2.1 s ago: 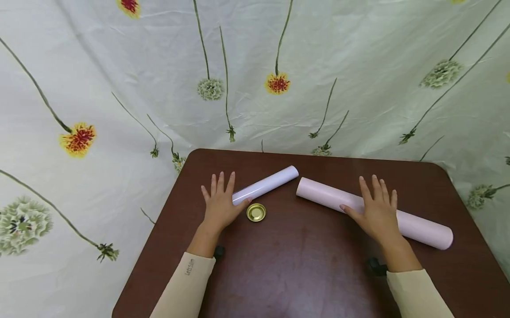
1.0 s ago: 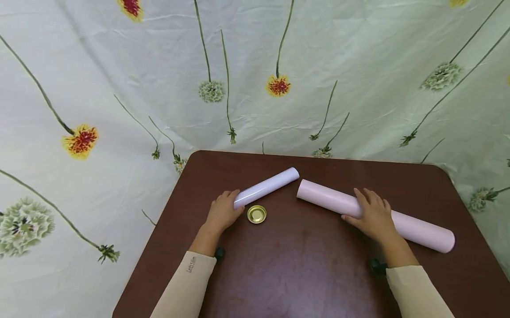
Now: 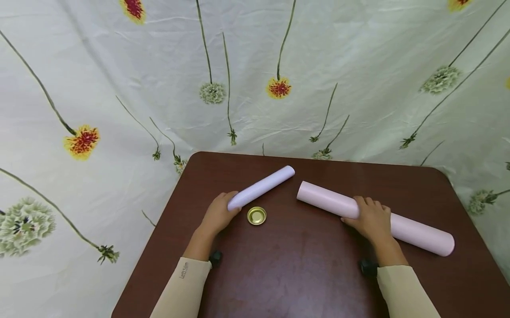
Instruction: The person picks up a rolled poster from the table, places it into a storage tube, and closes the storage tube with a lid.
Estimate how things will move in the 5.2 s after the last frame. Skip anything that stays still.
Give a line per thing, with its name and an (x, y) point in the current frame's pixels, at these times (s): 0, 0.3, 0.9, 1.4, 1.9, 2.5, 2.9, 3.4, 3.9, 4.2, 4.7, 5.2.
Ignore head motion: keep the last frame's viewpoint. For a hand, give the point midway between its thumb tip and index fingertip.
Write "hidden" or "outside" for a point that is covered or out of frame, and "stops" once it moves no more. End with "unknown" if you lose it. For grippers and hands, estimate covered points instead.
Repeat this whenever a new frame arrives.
rolled white poster: (258, 188) (259, 185) (262, 182) (263, 183) (266, 189) (270, 196) (270, 198) (267, 197) (265, 195) (265, 196) (267, 196) (270, 196)
pink storage tube: (374, 218) (375, 219) (378, 218) (385, 215) (390, 212) (390, 210) (389, 211) (388, 211) (386, 212) (384, 213) stops
left hand: (229, 200) (228, 198) (230, 195) (229, 196) (230, 202) (232, 206) (230, 208) (227, 201) (222, 197) (221, 195) (220, 191) (220, 191)
right hand: (338, 207) (339, 208) (343, 208) (352, 204) (357, 202) (358, 202) (357, 204) (355, 205) (354, 206) (352, 208) stops

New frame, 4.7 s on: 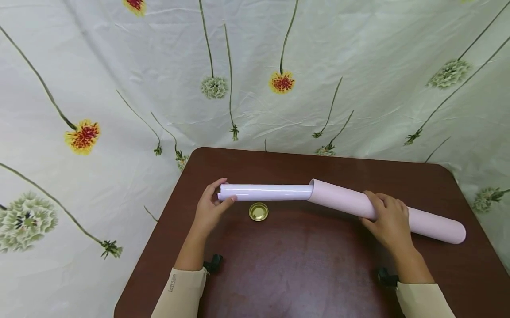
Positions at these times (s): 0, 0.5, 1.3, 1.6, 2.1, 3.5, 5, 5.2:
rolled white poster: (269, 193) (272, 192) (274, 193) (276, 194) (278, 194) (280, 195) (283, 198) (283, 198)
pink storage tube: (386, 211) (384, 211) (383, 212) (383, 213) hidden (376, 214) stops
left hand: (222, 188) (222, 188) (223, 188) (224, 188) (224, 188) (227, 187) (233, 191) (234, 191)

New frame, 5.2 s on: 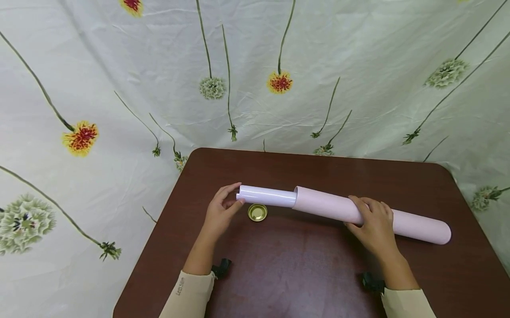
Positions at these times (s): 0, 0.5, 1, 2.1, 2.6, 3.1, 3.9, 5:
pink storage tube: (371, 215) (370, 215) (369, 215) hidden (365, 215) (362, 215) (360, 215) (357, 215)
left hand: (233, 191) (236, 192) (237, 193) (242, 193) (243, 195) (247, 197) (248, 198) (256, 202)

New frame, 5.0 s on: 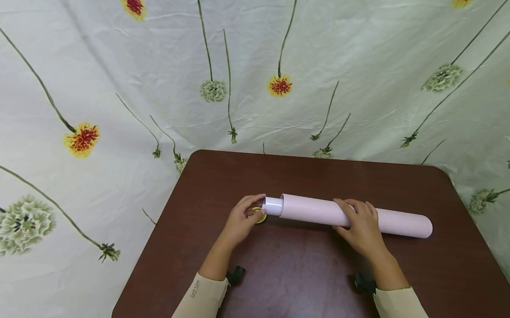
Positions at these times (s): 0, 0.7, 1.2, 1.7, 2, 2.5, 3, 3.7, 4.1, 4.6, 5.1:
left hand: (256, 203) (260, 205) (263, 208) (265, 209) (265, 211) (267, 212) (257, 206) (252, 211) stops

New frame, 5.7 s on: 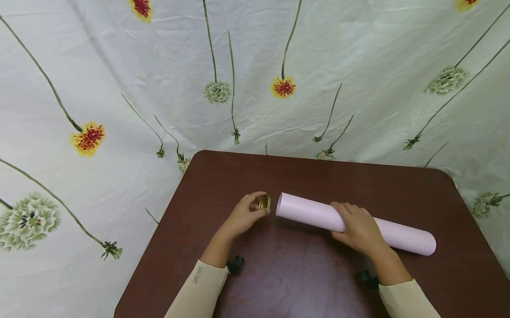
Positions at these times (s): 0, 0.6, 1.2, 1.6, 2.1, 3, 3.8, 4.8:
pink storage tube: (355, 223) (353, 224) (353, 225) (352, 225) (353, 224) (346, 225) (346, 227) (330, 219)
round gold lid: (264, 204) (272, 201) (275, 204) (275, 204) (275, 204) (270, 208) (269, 211) (253, 206)
left hand: (258, 202) (262, 198) (266, 201) (267, 202) (267, 202) (276, 206) (276, 209) (256, 203)
right hand: (321, 218) (319, 216) (318, 218) (319, 218) (318, 218) (312, 220) (310, 221) (323, 216)

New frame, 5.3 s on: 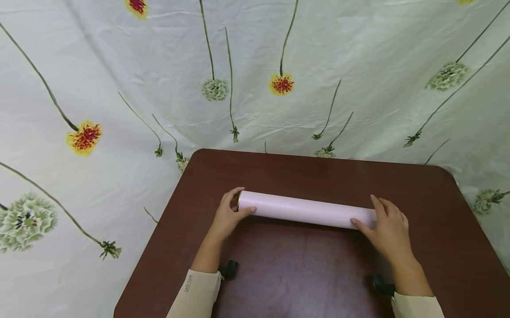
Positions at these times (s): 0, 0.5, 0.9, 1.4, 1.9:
pink storage tube: (313, 212) (306, 208) stops
left hand: (240, 197) (232, 195) (229, 195) (228, 198) (229, 199)

